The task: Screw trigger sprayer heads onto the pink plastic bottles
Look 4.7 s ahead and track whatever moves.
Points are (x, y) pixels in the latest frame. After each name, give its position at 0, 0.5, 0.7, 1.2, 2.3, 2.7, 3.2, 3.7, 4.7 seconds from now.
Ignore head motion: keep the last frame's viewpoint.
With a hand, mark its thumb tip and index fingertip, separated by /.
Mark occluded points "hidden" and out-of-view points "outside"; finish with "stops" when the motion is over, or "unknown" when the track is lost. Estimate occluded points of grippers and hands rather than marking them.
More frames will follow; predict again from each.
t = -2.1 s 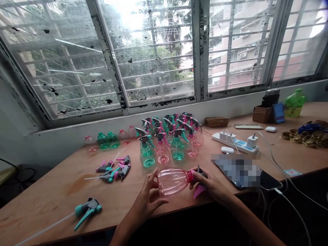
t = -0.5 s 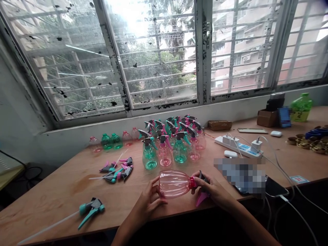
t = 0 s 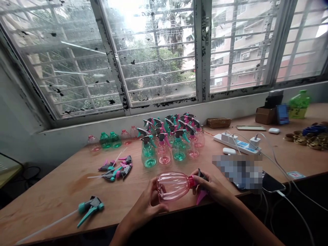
left hand: (169, 208)/(164, 176) (165, 200)/(170, 198) (160, 192)/(166, 208) (160, 194)/(165, 196) (159, 192)/(169, 191) (158, 191)/(165, 179) (159, 190)/(165, 179) (160, 194)/(164, 176) (159, 194)/(165, 182)
right hand: (193, 176)/(192, 181) (193, 176)/(192, 179) (193, 178)/(191, 180) (194, 176)/(192, 180) (193, 181)/(192, 183) (193, 181)/(192, 182) (193, 179)/(193, 182) (194, 177)/(192, 180) (192, 184)/(192, 181)

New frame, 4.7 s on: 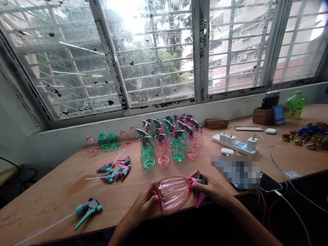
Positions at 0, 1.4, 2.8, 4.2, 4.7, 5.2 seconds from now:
left hand: (158, 195)/(165, 183) (157, 188)/(164, 178) (156, 186)/(159, 171) (159, 192)/(166, 185) (159, 192)/(162, 174) (157, 189)/(162, 178)

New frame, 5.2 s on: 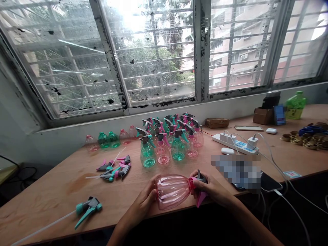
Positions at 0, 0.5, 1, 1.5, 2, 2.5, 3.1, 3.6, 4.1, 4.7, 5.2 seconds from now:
left hand: (157, 188)/(163, 177) (159, 189)/(164, 177) (159, 190)/(167, 183) (159, 190)/(168, 184) (158, 190)/(168, 191) (157, 189)/(166, 187) (158, 188)/(167, 193) (159, 189)/(167, 185) (159, 190)/(166, 180) (158, 191)/(166, 181) (159, 192)/(165, 178)

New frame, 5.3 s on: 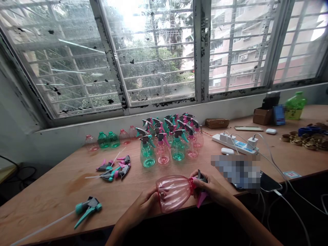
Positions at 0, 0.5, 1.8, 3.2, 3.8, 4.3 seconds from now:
left hand: (160, 192)/(168, 187) (160, 193)/(167, 184) (159, 190)/(168, 190) (157, 188)/(161, 172) (157, 188)/(160, 171) (157, 188)/(162, 175)

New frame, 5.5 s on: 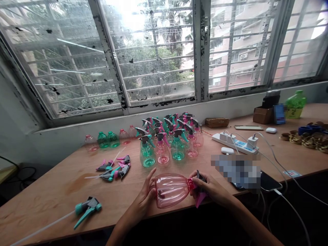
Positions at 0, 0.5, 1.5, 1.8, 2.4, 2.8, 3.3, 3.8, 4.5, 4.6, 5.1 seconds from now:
left hand: (155, 187)/(158, 170) (156, 187)/(161, 174) (156, 188)/(162, 177) (155, 189)/(163, 179) (156, 188)/(163, 180) (156, 188)/(161, 174) (156, 188)/(162, 175) (156, 189)/(162, 178) (160, 201)/(165, 179) (162, 201)/(166, 180) (155, 188)/(166, 186)
right hand: (192, 178)/(192, 182) (193, 179)/(192, 184) (193, 178)/(192, 183) (193, 178)/(192, 182) (192, 177)/(192, 182) (192, 177)/(192, 183) (192, 178)/(192, 183) (192, 178)/(191, 183) (193, 177)/(192, 182) (193, 175)/(192, 181) (191, 185)/(191, 186)

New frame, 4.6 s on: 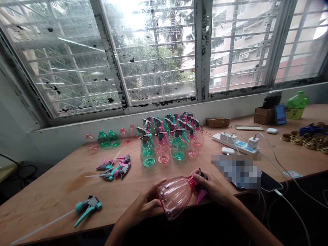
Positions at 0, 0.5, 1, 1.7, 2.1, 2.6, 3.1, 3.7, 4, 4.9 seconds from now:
left hand: (162, 200)/(167, 180) (156, 187)/(167, 186) (158, 189)/(167, 186) (159, 190)/(168, 186) (157, 189)/(164, 178) (159, 192)/(164, 176) (159, 198)/(166, 180) (157, 193)/(163, 174) (160, 194)/(168, 183) (159, 191)/(166, 180)
right hand: (194, 175)/(193, 180) (192, 184)/(191, 185) (193, 182)/(192, 183) stops

